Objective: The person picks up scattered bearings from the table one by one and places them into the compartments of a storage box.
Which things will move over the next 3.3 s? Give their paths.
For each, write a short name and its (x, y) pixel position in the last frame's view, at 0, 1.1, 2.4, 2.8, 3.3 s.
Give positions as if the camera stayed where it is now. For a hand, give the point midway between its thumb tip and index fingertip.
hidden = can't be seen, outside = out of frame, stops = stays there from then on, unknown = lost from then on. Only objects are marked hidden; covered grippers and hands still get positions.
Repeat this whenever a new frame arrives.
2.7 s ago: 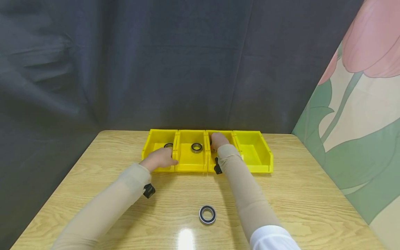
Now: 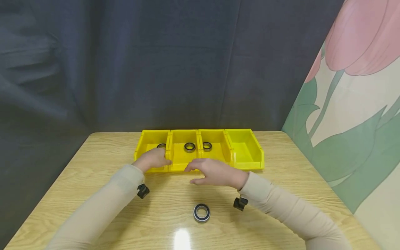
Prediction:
black and silver ring bearing: (201, 212) (202, 213) (214, 188) (233, 156) hidden
right hand: (192, 178) (202, 221) (215, 194) (232, 162) unknown

